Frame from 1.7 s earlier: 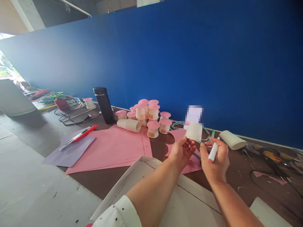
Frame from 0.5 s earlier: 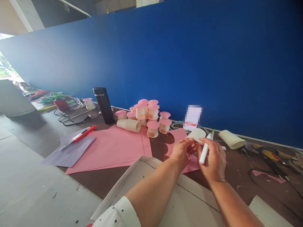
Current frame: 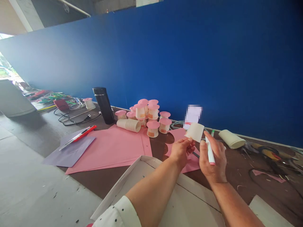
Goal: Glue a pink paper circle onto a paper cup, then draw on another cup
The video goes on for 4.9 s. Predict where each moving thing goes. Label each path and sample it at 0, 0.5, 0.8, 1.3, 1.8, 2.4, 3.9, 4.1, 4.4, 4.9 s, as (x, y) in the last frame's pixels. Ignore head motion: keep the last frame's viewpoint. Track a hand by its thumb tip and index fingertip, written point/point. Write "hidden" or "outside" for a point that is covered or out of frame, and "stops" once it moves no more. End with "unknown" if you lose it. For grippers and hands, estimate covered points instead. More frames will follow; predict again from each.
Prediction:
white marker with pink end: (210, 151) (214, 152) (212, 151) (213, 150) (214, 151) stops
right hand: (202, 143)/(204, 133) (201, 144)/(203, 141) stops

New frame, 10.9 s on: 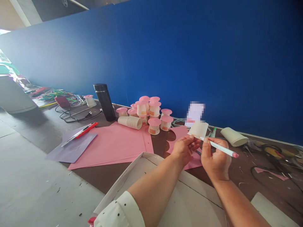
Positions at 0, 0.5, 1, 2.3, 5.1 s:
right hand: (205, 141)/(207, 139) (205, 140)/(206, 140) (205, 141)/(207, 140) (204, 140)/(206, 141) (209, 141)/(208, 133)

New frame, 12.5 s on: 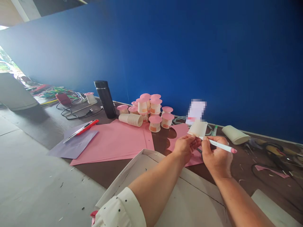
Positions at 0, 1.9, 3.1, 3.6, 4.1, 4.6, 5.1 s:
left hand: (194, 135)/(196, 136) (198, 136)/(201, 137) (203, 137)/(203, 138) stops
right hand: (205, 138)/(207, 139) (211, 138)/(208, 132) (203, 138)/(205, 138) (204, 139)/(206, 139) (207, 139)/(209, 137) (204, 138)/(207, 138) (205, 138)/(207, 139)

